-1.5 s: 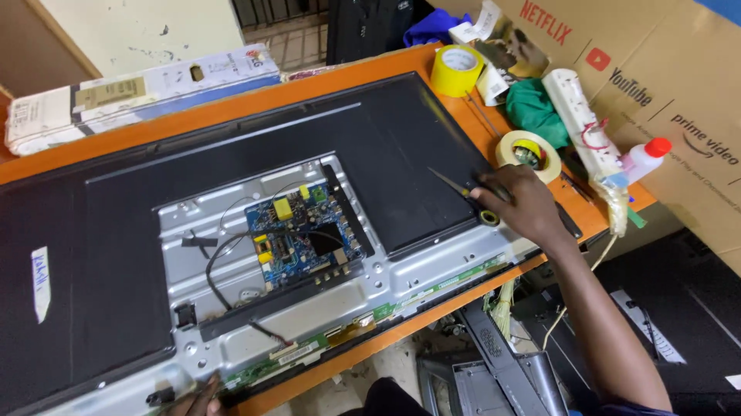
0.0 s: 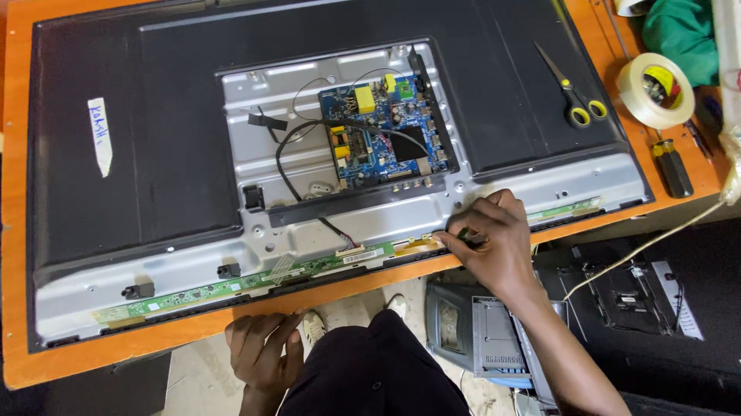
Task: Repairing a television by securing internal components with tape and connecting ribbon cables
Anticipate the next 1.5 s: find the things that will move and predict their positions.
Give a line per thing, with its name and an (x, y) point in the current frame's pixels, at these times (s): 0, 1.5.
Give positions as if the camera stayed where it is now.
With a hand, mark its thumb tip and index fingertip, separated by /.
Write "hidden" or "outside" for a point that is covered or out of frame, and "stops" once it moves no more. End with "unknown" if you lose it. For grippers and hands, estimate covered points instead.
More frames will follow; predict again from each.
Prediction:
left hand: (293, 332)/(300, 312) (177, 353)/(175, 339)
right hand: (433, 236)/(452, 233) (478, 219)/(487, 227)

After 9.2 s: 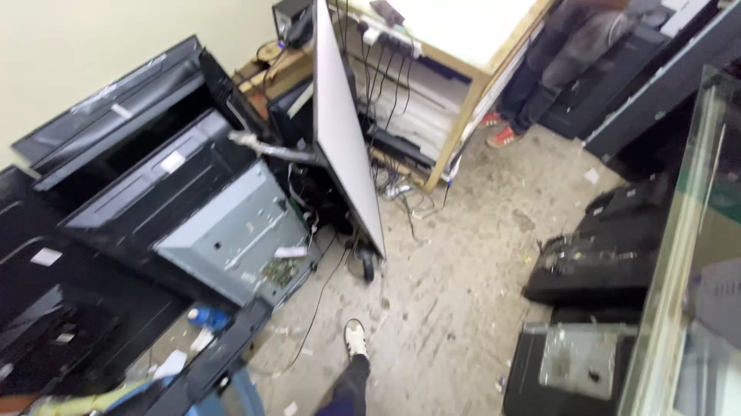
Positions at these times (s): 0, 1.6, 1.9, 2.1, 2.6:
black power plug with cord: hidden (400, 60) (401, 54) (396, 64) (431, 107)

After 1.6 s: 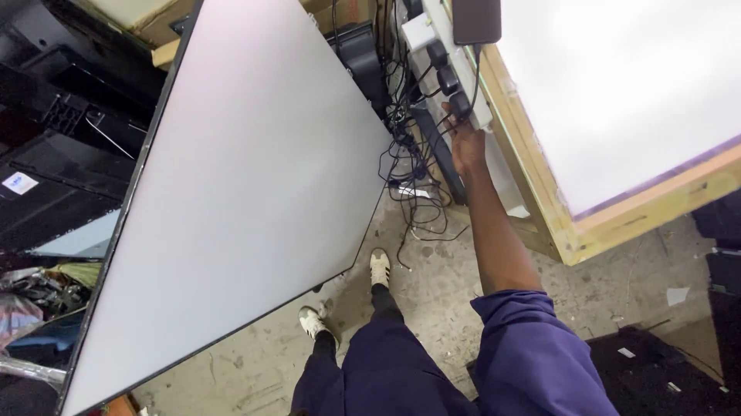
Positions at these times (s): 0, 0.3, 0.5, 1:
black power plug with cord: (460, 105) (457, 108) (447, 110) (456, 219)
right hand: (450, 118)/(455, 102) (448, 123)/(450, 116) (440, 121)/(445, 115) (451, 226)/(458, 242)

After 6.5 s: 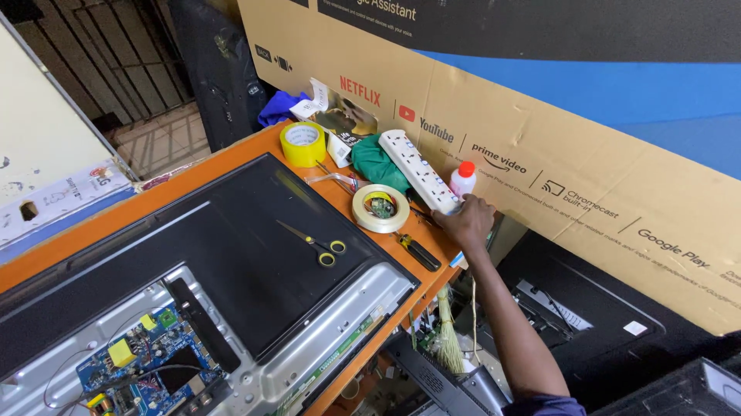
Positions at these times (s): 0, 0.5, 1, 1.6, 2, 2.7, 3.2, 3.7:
white power strip with blue switches: (420, 172) (444, 206) (435, 273) (432, 305) (440, 305) (424, 307) (419, 311) (417, 315)
right hand: (432, 213)/(463, 200) (460, 267)/(491, 240) (468, 330)/(505, 305) (472, 361)/(493, 331) (474, 367)/(499, 338) (457, 366)/(484, 344) (455, 367)/(477, 363) (448, 373)/(479, 349)

